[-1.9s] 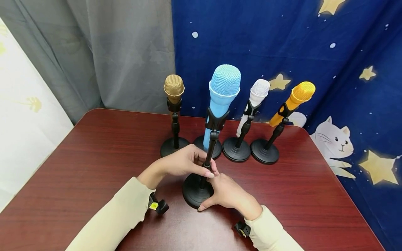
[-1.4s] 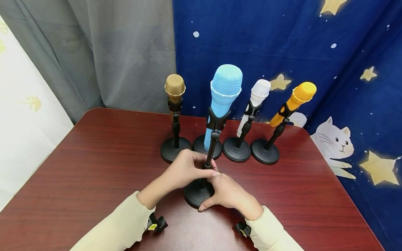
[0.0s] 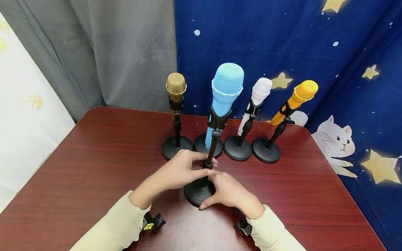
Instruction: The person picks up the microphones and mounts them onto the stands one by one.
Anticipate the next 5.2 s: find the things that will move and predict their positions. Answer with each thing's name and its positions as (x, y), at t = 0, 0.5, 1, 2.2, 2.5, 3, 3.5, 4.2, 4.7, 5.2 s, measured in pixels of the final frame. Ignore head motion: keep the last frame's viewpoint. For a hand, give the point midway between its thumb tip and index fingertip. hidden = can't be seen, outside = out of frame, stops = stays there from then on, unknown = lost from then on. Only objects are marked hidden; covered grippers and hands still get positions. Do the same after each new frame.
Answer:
light blue microphone: (222, 102) (222, 102) (222, 102) (222, 102) (222, 102) (222, 102) (222, 102) (223, 102) (223, 106) (218, 120)
left hand: (210, 169) (210, 168) (210, 167) (211, 168) (211, 168) (212, 166) (208, 151) (217, 136) (218, 137) (215, 149)

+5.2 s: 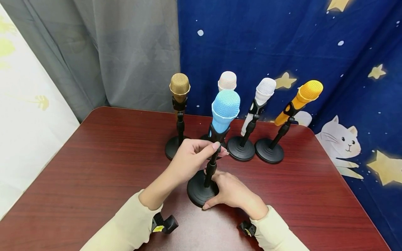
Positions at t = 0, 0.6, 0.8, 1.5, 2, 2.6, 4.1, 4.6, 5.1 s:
light blue microphone: (222, 121) (218, 131) stops
left hand: (218, 150) (216, 157) (217, 158) (215, 165) stops

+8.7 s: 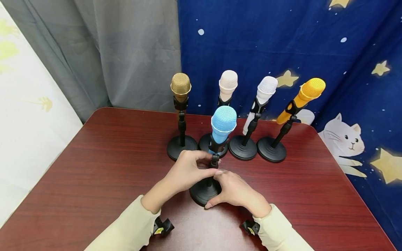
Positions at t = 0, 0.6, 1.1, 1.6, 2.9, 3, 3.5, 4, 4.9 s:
light blue microphone: (221, 131) (221, 131) (221, 131) (220, 132) (275, 145) (282, 146) (320, 143) (338, 135) (344, 119)
black microphone stand with round base: (211, 177) (211, 177) (211, 177) (210, 177) (252, 184) (259, 185) (291, 180) (307, 170) (317, 152)
left hand: (215, 167) (215, 170) (215, 169) (207, 186) (240, 197) (246, 199) (274, 200) (287, 193) (299, 175)
right hand: (203, 195) (204, 195) (204, 194) (201, 191) (241, 201) (247, 202) (273, 200) (289, 189) (301, 173)

